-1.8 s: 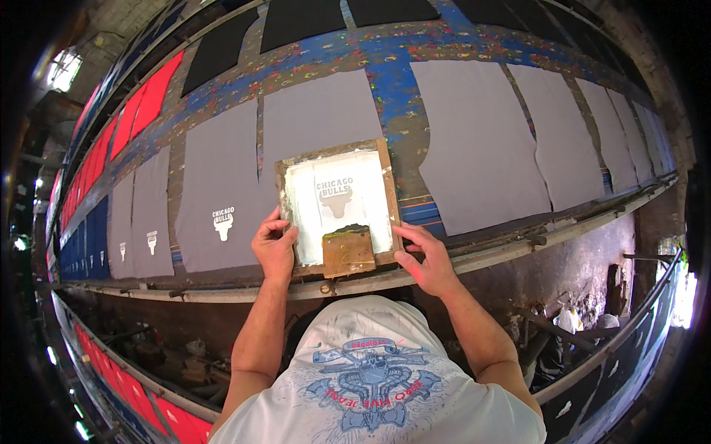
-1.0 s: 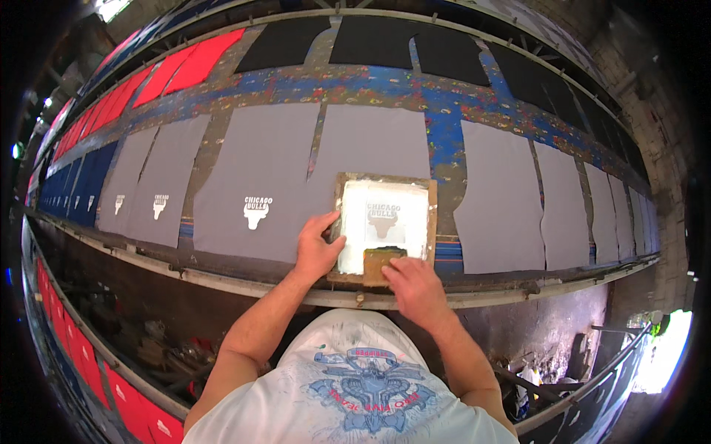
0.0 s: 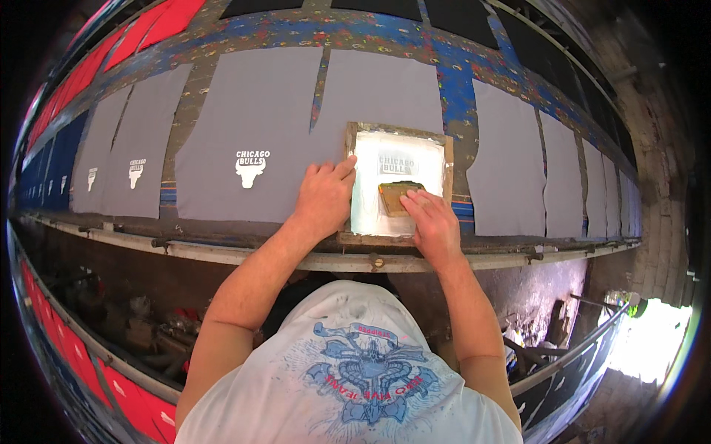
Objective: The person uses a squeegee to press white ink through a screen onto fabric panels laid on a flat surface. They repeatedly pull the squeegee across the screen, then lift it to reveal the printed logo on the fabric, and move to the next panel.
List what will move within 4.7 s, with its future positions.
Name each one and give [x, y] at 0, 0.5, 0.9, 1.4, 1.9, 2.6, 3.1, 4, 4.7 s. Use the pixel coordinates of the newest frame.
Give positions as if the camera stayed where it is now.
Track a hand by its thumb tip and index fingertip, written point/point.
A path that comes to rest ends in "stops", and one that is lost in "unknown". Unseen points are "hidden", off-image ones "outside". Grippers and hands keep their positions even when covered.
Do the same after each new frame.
wooden squeegee: [399, 199] [400, 150] [395, 195] [391, 229] [398, 231] [398, 231] [398, 231] [398, 231] [391, 229]
left hand: [339, 191]/[350, 175] [332, 190]/[341, 175] [329, 191]/[338, 175] [327, 189]/[338, 171] [378, 193]/[390, 163] [500, 190]/[503, 160] [490, 127]/[485, 101] [479, 165]/[473, 139] [344, 187]/[342, 161]
right hand: [419, 216]/[405, 198] [413, 160]/[397, 146] [400, 209]/[390, 195] [392, 257]/[386, 235] [497, 224]/[503, 203] [500, 184]/[504, 156] [497, 128]/[505, 107] [496, 112]/[501, 96] [395, 106]/[394, 106]

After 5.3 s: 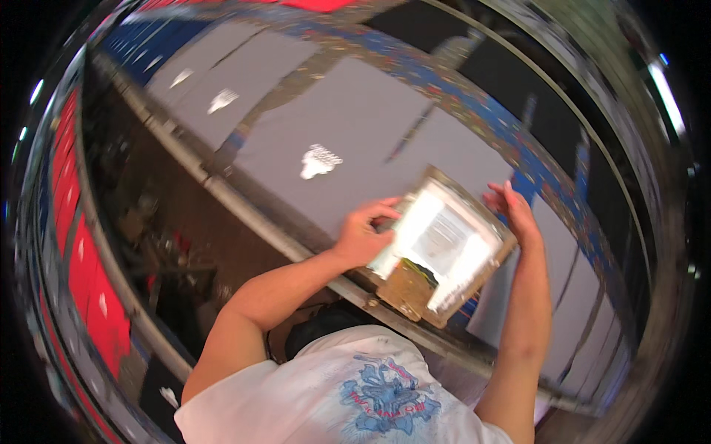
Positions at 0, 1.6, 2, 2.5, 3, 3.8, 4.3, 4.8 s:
wooden squeegee: [408, 289] [413, 288] [435, 282] [495, 251] [464, 213] [445, 273] [445, 249] [419, 277]
left hand: [389, 233]/[395, 217] [387, 227]/[395, 204] [395, 219]/[416, 202] [401, 226]/[411, 218] [399, 227]/[410, 218] [388, 214]/[398, 206] [385, 210]/[395, 203] [390, 216]/[403, 195]
right hand: [504, 181]/[489, 187] [448, 326]/[453, 305] [440, 308]/[439, 285] [487, 266]/[498, 257] [467, 232]/[468, 214] [462, 285]/[451, 269] [445, 265]/[440, 246] [417, 303]/[418, 279]

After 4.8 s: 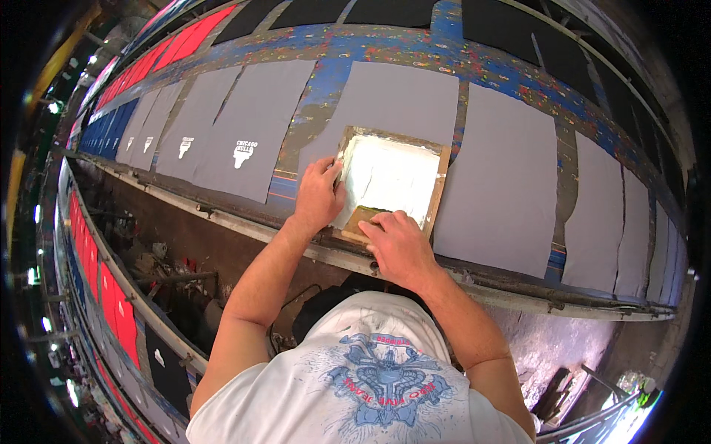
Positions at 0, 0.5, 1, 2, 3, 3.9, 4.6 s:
wooden screen printing frame: [389, 190] [383, 192] [392, 192] [384, 175] [388, 180] [394, 181] [399, 180]
wooden squeegee: [366, 224] [378, 236] [376, 238] [376, 219] [379, 223] [375, 214] [374, 208]
left hand: [337, 183]/[340, 163] [341, 196]/[342, 169] [341, 200]/[338, 181] [336, 181]/[331, 164] [345, 185]/[341, 170] [346, 183]/[346, 159] [355, 186]/[357, 169]
right hand: [376, 248]/[366, 226] [396, 150]/[400, 135] [392, 107]/[411, 123] [415, 255]/[432, 222] [403, 255]/[423, 225] [383, 241]/[375, 218] [398, 232]/[382, 208]

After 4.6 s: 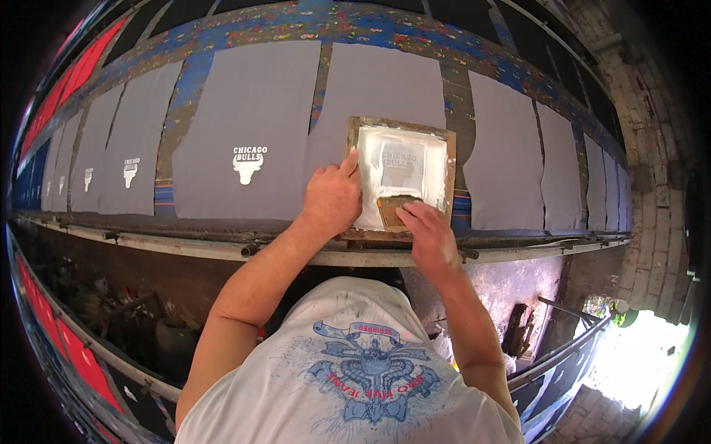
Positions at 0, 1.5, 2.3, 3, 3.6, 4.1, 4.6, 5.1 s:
wooden screen printing frame: [400, 180] [396, 182] [384, 181] [413, 176] [413, 176] [413, 176] [396, 179] [403, 174]
wooden squeegee: [398, 213] [392, 224] [378, 226] [412, 226] [412, 226] [412, 226] [390, 228] [392, 229]
left hand: [354, 192]/[354, 173] [345, 186]/[347, 166] [338, 180]/[341, 163] [502, 170]/[502, 140] [485, 101]/[463, 73] [381, 149]/[382, 143] [340, 186]/[332, 164] [337, 188]/[327, 168]
right hand: [417, 231]/[402, 211] [387, 253]/[388, 226] [505, 201]/[510, 179] [505, 178]/[503, 148] [500, 119]/[506, 94] [501, 113]/[503, 91] [402, 100]/[391, 97] [447, 68]/[422, 75]

